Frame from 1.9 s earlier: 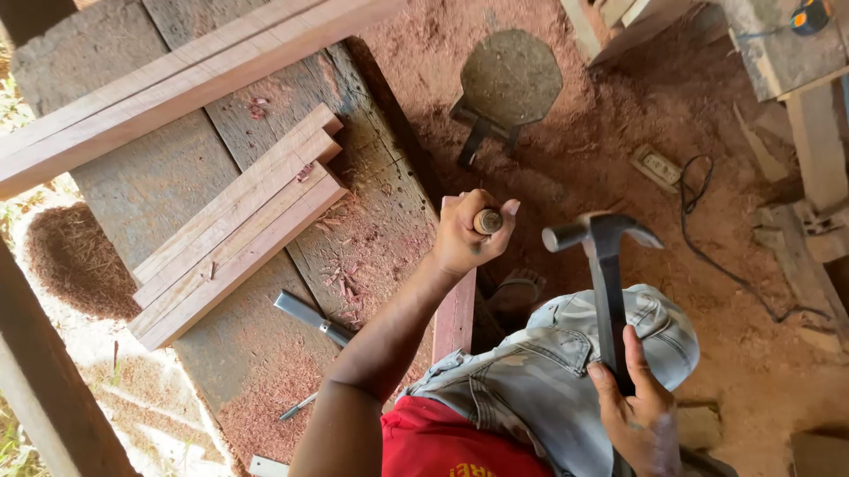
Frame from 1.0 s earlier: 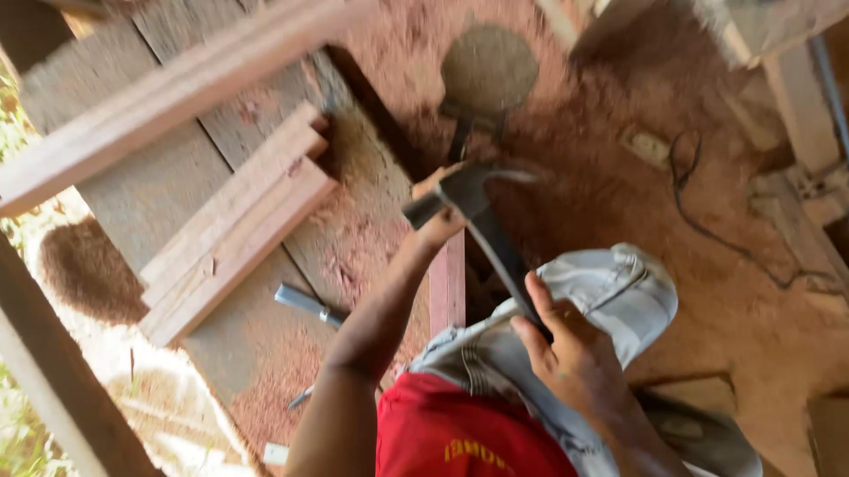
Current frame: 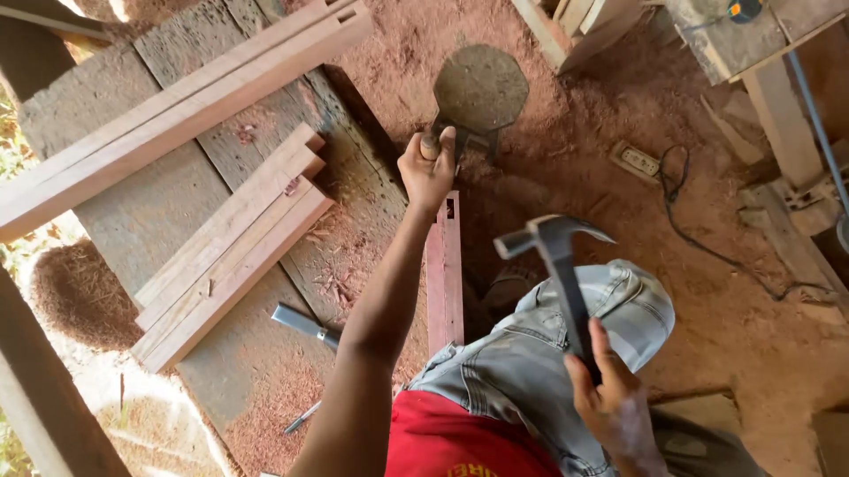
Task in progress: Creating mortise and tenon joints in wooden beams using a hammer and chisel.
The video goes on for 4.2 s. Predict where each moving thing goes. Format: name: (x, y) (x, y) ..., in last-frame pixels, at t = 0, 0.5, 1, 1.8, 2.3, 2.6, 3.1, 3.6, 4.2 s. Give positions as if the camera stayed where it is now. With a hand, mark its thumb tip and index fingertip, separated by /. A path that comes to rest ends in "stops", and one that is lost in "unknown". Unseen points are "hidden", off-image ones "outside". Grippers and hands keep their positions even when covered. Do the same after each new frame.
claw hammer: (566, 285) (579, 277) (569, 279) (514, 260) (484, 230) (539, 226) (502, 228) (571, 241) (481, 225)
narrow chisel with wooden handle: (430, 150) (391, 171) (402, 170) hidden hidden hidden (443, 178) (431, 192) (431, 178)
left hand: (450, 129)/(440, 144) (416, 159)/(401, 149) (423, 150)/(411, 153) (471, 198)/(459, 195) (470, 192)/(466, 185) (463, 174)/(472, 155) (470, 182)/(469, 166) (450, 180)/(429, 186) (457, 172)/(455, 174)
right hand: (570, 357)/(593, 319) (572, 345)/(599, 308) (567, 345)/(592, 307) (517, 328)/(541, 295) (500, 301)/(515, 257) (533, 308)/(569, 270) (506, 294)/(535, 253) (564, 315)/(593, 272) (495, 292)/(513, 246)

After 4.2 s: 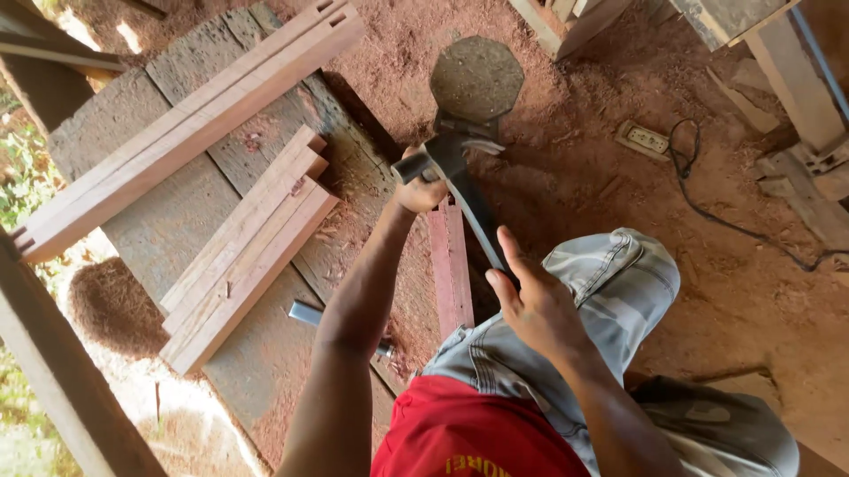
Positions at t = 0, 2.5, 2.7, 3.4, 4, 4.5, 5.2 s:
claw hammer: (474, 212) hidden (513, 212) (595, 194) (572, 197) (569, 192) (576, 174)
narrow chisel with wooden handle: (428, 176) (448, 176) (449, 196) (474, 193) (412, 208) (360, 264) (337, 248)
left hand: (453, 170)/(451, 172) (488, 169)/(468, 177) (484, 179)/(482, 179) (498, 185)/(483, 181) (427, 213)/(423, 186) (374, 256)/(380, 242) (286, 295)/(267, 274)

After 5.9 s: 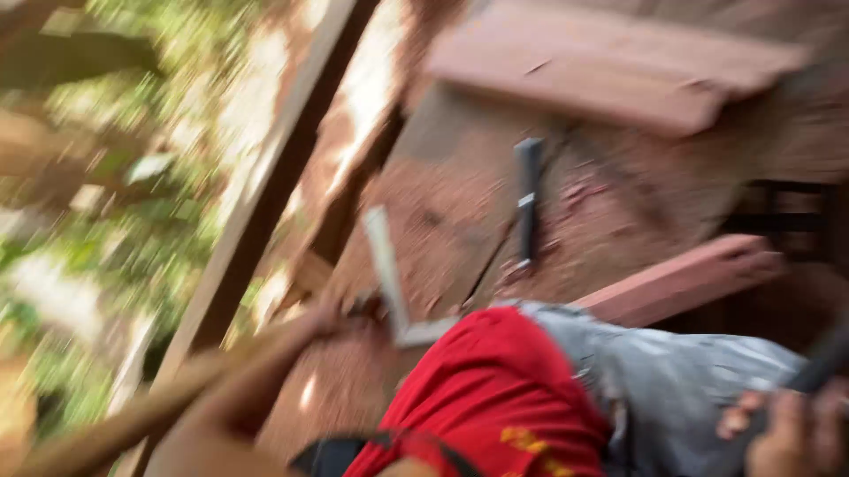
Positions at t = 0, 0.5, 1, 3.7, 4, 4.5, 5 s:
claw hammer: (816, 374) (836, 386) (833, 386) hidden outside outside outside
narrow chisel with wooden handle: (624, 179) (624, 179) (624, 179) (624, 179) (624, 179) (607, 155) outside
wooden marking gauge: (361, 307) (547, 201) (611, 126) hidden hidden hidden hidden
left hand: (362, 323)/(353, 284) (525, 213)/(533, 198) (599, 152)/(576, 76) (680, 304)/(697, 285) (652, 237)/(667, 230) (585, 182)/(608, 169) (793, 203)/(797, 188)
right hand: (792, 399)/(775, 395) (802, 417)/(832, 395) (803, 407)/(835, 396) unknown

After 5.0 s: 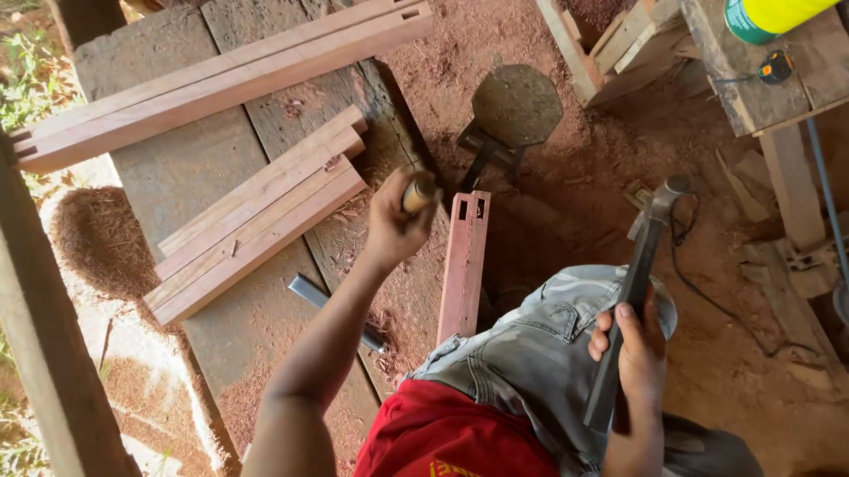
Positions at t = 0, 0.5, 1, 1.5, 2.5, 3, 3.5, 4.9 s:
claw hammer: (638, 272) (645, 272) (636, 266) (568, 244) (611, 255) (603, 259) (613, 254) (547, 244)
narrow chisel with wooden handle: (415, 199) (503, 144) (508, 165) (518, 153) (548, 113) (491, 144) (512, 168) (514, 194)
left hand: (436, 196)/(427, 187) (517, 176)/(502, 177) (529, 191)/(507, 196) (529, 191)/(523, 190) (522, 136)/(509, 106) (485, 137)/(480, 147) (509, 171)/(496, 175) (515, 192)/(518, 184)
right hand: (621, 304)/(629, 279) (626, 317)/(636, 284) (607, 327)/(649, 287) (570, 316)/(597, 269) (589, 311)/(624, 275) (585, 309)/(618, 272) (587, 314)/(628, 282) (543, 303)/(568, 261)

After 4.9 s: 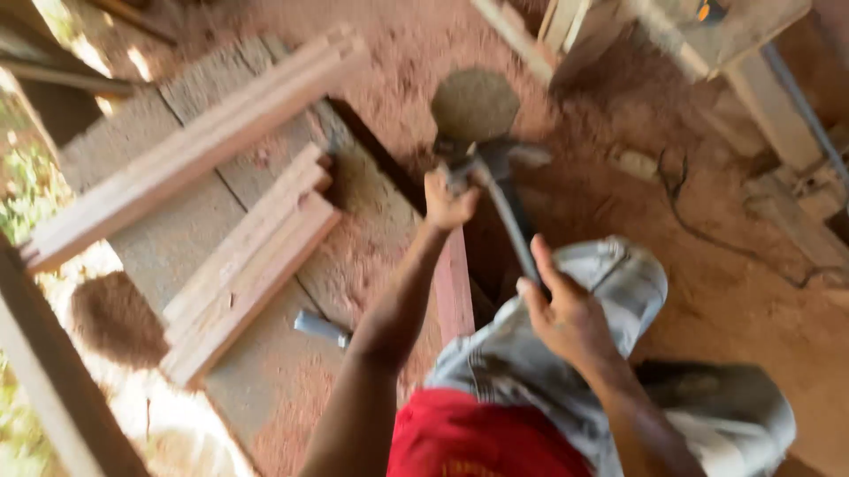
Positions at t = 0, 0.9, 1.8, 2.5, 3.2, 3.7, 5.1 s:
claw hammer: (513, 223) (639, 225) (502, 224) (555, 226) (557, 234) (489, 214) (594, 230)
narrow chisel with wooden handle: (455, 183) (453, 175) (449, 182) (458, 251) (437, 169) hidden (450, 169)
left hand: (478, 179)/(479, 171) (478, 157)/(469, 166) (473, 167)/(469, 168) (481, 234)/(467, 243) (466, 152)/(459, 156) (470, 155)/(465, 157) (474, 151)/(462, 162)
right hand: (523, 282)/(537, 235) (596, 296)/(649, 261) (520, 281)/(533, 234) (550, 286)/(571, 245) (554, 296)/(579, 255) (512, 274)/(525, 234) (578, 292)/(611, 254)

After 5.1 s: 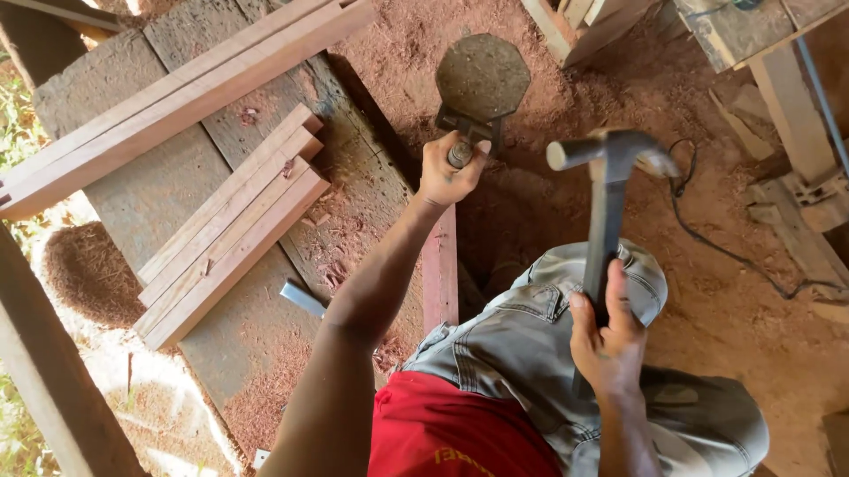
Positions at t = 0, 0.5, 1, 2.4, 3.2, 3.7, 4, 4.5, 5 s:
claw hammer: (604, 232) (517, 208) (495, 206) (586, 232) (485, 215) (597, 222) (585, 218) (584, 219) (592, 219)
narrow chisel with wooden handle: (459, 156) (448, 161) hidden (441, 128) (412, 133) (386, 137) (374, 260) (361, 272) (361, 272)
wide chisel with black handle: (308, 301) (308, 301) (308, 301) (308, 301) (308, 301) (308, 301) (308, 301) (308, 301) (345, 315)
left hand: (486, 140)/(472, 150) (479, 151)/(472, 152) (475, 157)/(475, 137) (470, 122)/(455, 145) (475, 161)/(477, 157) (405, 145)/(393, 136) (395, 282)/(418, 284) (352, 340)/(371, 330) (342, 300)/(345, 295)
right hand: (581, 294)/(618, 258) (515, 272)/(539, 228) (505, 271)/(522, 224) (567, 285)/(600, 248) (501, 277)/(521, 234) (577, 279)/(612, 240) (572, 273)/(603, 232) (569, 278)/(599, 236) (575, 281)/(609, 237)

